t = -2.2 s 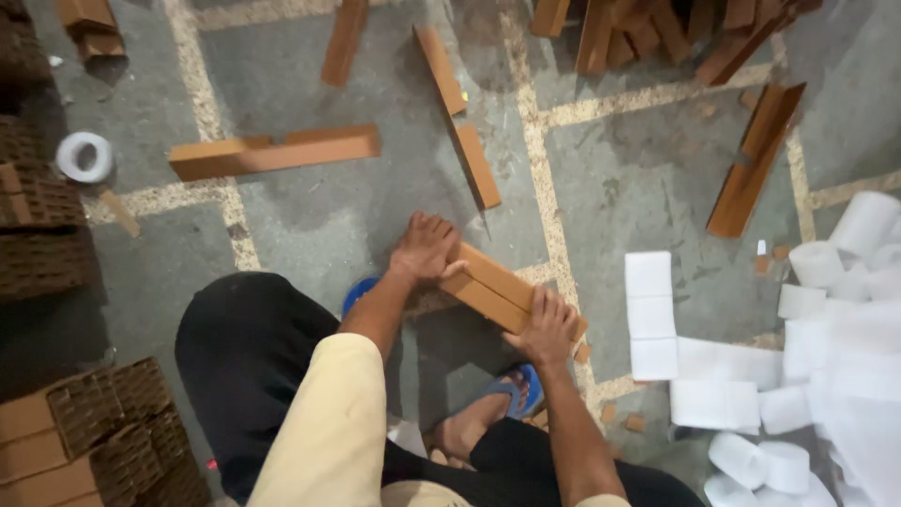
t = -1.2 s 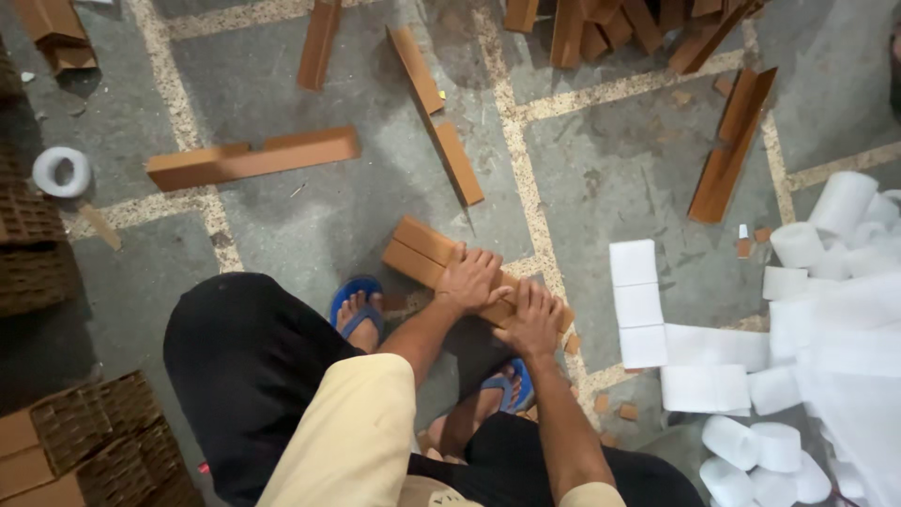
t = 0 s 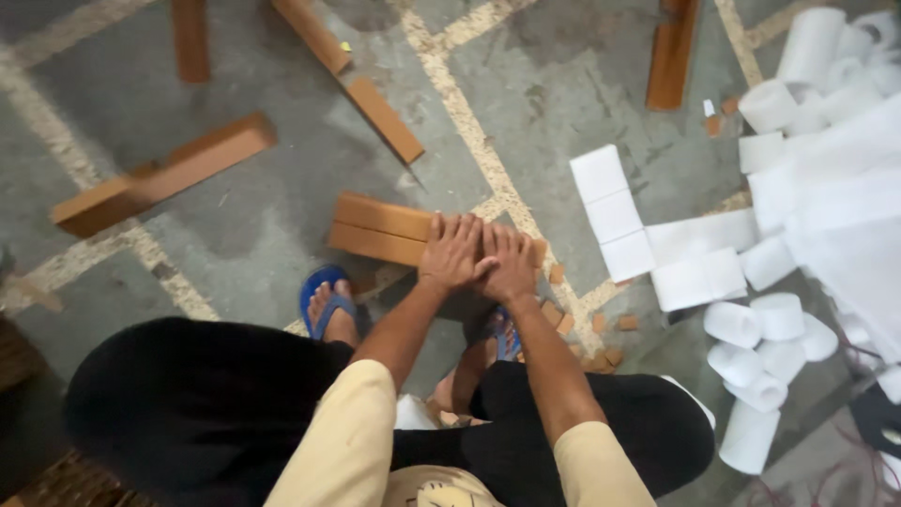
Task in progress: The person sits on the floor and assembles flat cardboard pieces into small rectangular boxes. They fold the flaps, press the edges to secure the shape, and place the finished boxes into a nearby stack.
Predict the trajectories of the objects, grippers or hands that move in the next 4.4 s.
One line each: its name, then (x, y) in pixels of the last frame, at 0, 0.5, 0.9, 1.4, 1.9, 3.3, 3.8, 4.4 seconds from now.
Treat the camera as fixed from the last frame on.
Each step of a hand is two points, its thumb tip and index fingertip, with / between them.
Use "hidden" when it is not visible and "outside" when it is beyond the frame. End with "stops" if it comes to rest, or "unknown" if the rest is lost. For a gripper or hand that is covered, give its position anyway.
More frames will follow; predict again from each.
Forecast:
long brown cardboard box assembly: (436, 241) (439, 237) (440, 240) (439, 238) (433, 233) (444, 237) (449, 238) (460, 247)
left hand: (496, 256)/(475, 213) (493, 266)/(480, 209) (417, 253)/(407, 194) (452, 282)/(462, 220) (462, 274)/(469, 217) (463, 274)/(475, 219) (464, 281)/(473, 219) (413, 243)/(382, 209)
right hand: (478, 261)/(487, 219) (474, 263)/(490, 219) (468, 281)/(488, 219) (465, 280)/(484, 220) (460, 280)/(473, 237) (471, 257)/(493, 226) (520, 240)/(540, 226) (546, 255)/(562, 246)

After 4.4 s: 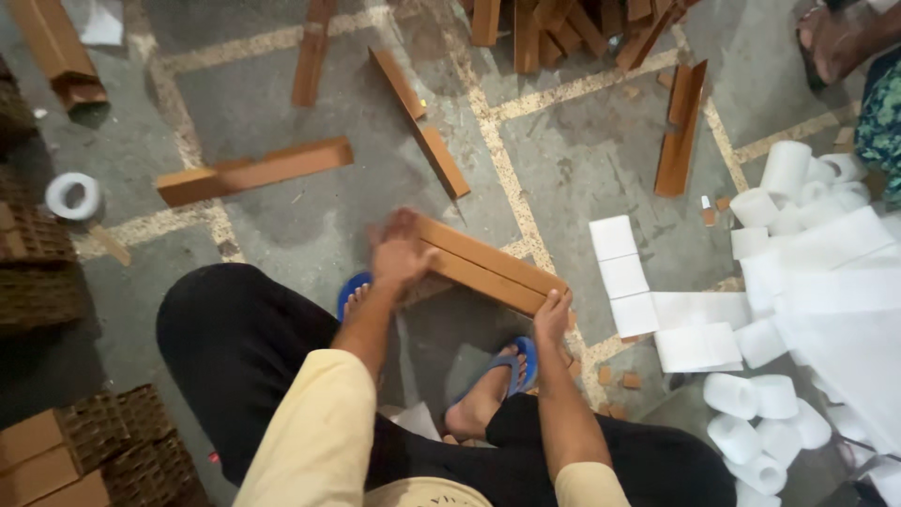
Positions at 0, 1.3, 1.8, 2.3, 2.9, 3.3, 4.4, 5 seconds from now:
long brown cardboard box assembly: (480, 266) (468, 257) (469, 251) (465, 255) (469, 250) (465, 260) (467, 253) (466, 251)
left hand: (440, 254)/(419, 220) (466, 232)/(457, 210) (470, 233)/(460, 210) (470, 235)/(462, 214) (488, 252)/(474, 210) (489, 257)/(472, 210) (472, 231)/(469, 205) (425, 204)/(407, 177)
right hand: (554, 285)/(568, 282) (483, 219)/(499, 206) (482, 220)/(497, 207) (482, 224)/(499, 211) (521, 240)/(534, 231) (556, 246)/(562, 247) (488, 229)/(511, 219) (488, 231)/(515, 216)

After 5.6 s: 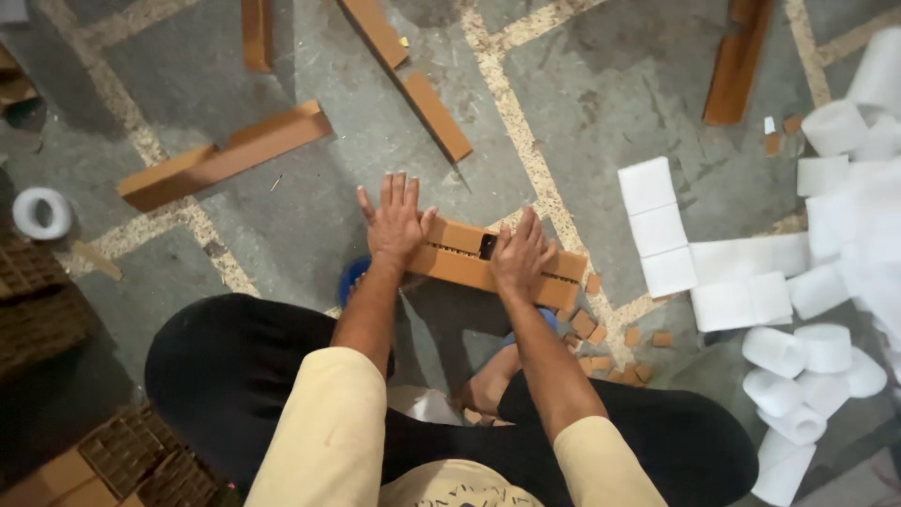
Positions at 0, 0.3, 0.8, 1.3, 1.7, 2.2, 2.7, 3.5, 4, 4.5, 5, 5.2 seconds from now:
long brown cardboard box assembly: (479, 258) (481, 246) (486, 253) (486, 248) (490, 263) (498, 284) (494, 274) (497, 233) (505, 304) stops
left hand: (438, 210)/(417, 179) (476, 232)/(457, 194) (437, 211)/(409, 176) (379, 182)/(371, 189) (386, 196)/(392, 218) (381, 212)/(386, 218) (415, 216)/(397, 203) (506, 212)/(502, 193) (464, 250)/(451, 224) (460, 250)/(449, 237) (513, 260)/(502, 247) (509, 258)/(500, 243)
right hand: (504, 227)/(531, 207) (506, 221)/(533, 200) (560, 238)/(583, 225) (623, 239)/(617, 245) (616, 243)/(589, 251) (630, 283)/(604, 267) (593, 261)/(608, 262) (512, 212)/(527, 193) (557, 284)/(583, 265) (561, 282)/(580, 267) (518, 258)/(533, 242) (521, 260)/(534, 244)

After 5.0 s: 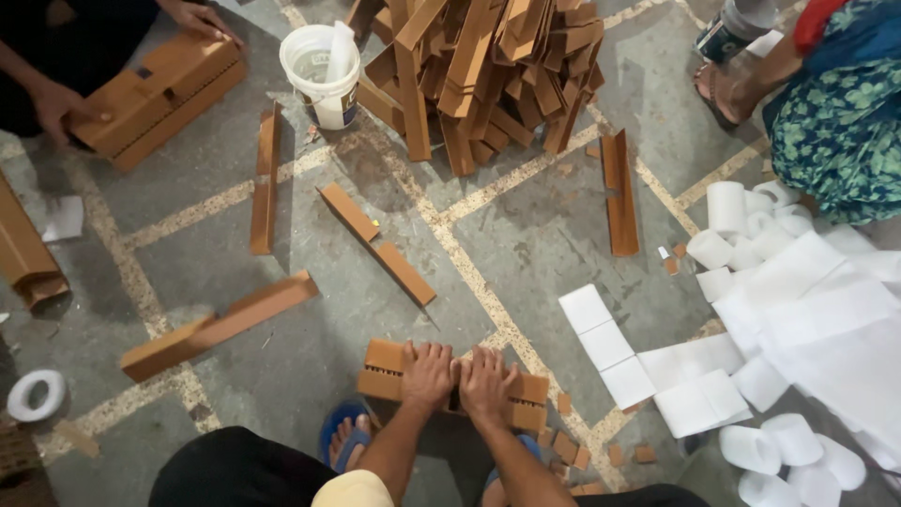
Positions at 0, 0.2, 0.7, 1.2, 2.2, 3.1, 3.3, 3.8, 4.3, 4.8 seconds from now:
long brown cardboard box assembly: (452, 384) (452, 388) (455, 389) (459, 389) (487, 415) stops
left hand: (458, 359)/(448, 351) (455, 360)/(446, 350) (406, 351)/(392, 335) (390, 335)/(386, 335) (613, 459)/(617, 372) (609, 452)/(619, 382) (575, 406)/(592, 341) (629, 500)/(644, 421) (607, 486)/(635, 401) (596, 409)/(614, 382)
right hand: (463, 359)/(474, 345) (465, 359)/(475, 345) (511, 377)/(528, 363) (540, 371)/(546, 361) (652, 392)/(628, 328) (633, 432)/(621, 366) (582, 437)/(571, 375) (691, 459)/(676, 370) (645, 451)/(642, 372) (619, 484)/(590, 383)

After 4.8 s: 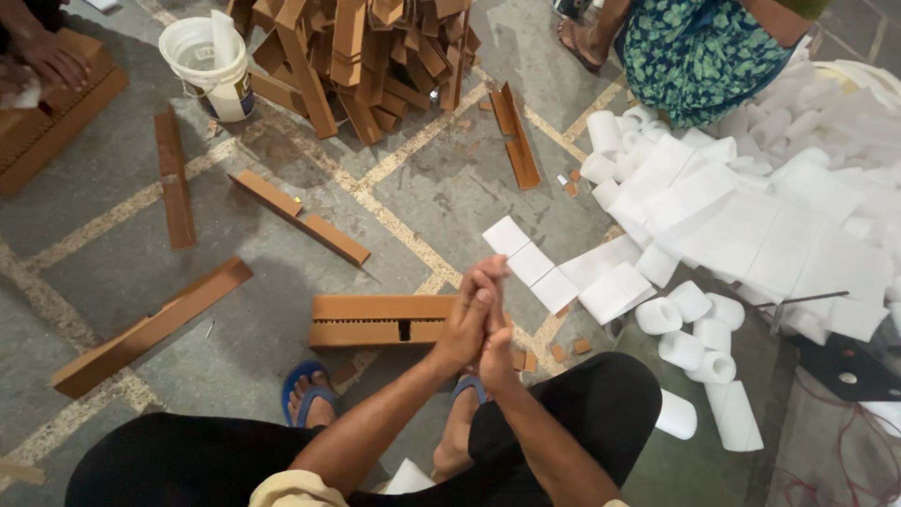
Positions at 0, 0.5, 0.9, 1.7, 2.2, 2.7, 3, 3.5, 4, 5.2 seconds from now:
left hand: (486, 285)/(500, 265) (443, 255)/(473, 275) (442, 252)/(456, 256) (502, 306)/(486, 239) (536, 345)/(534, 284) (511, 336)/(506, 277) (453, 274)/(462, 231) (425, 250)/(445, 262) (468, 287)/(484, 262) (386, 343)/(395, 305)
right hand: (511, 331)/(481, 271) (471, 346)/(459, 279) (458, 354)/(459, 282) (501, 327)/(482, 280) (564, 310)/(560, 257) (524, 323)/(533, 259) (472, 359)/(468, 288) (453, 368)/(451, 293) (473, 299)/(477, 271) (444, 363)/(443, 304)

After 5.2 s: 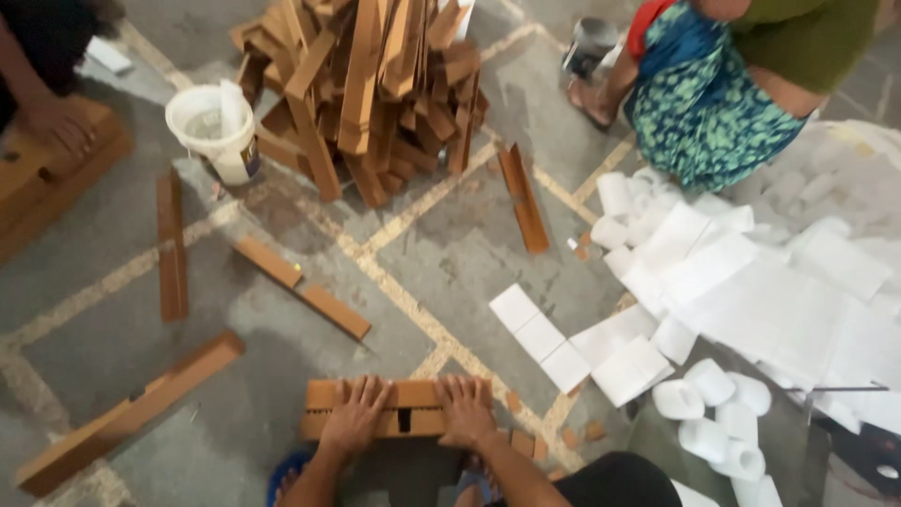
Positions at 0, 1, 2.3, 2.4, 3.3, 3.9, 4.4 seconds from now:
long brown cardboard box assembly: (398, 408) (410, 420) (397, 406) (392, 417) (404, 397) stops
left hand: (376, 425)/(388, 382) (385, 417)/(387, 386) (386, 441)/(390, 389) (376, 454)/(375, 391) (381, 440)/(378, 375) (421, 424)/(417, 365) (374, 416)/(373, 354)
right hand: (439, 446)/(439, 379) (484, 400)/(502, 390) (429, 451)/(430, 387) (433, 454)/(433, 389) (444, 432)/(447, 367) (441, 424)/(445, 363) (437, 431)/(451, 372)

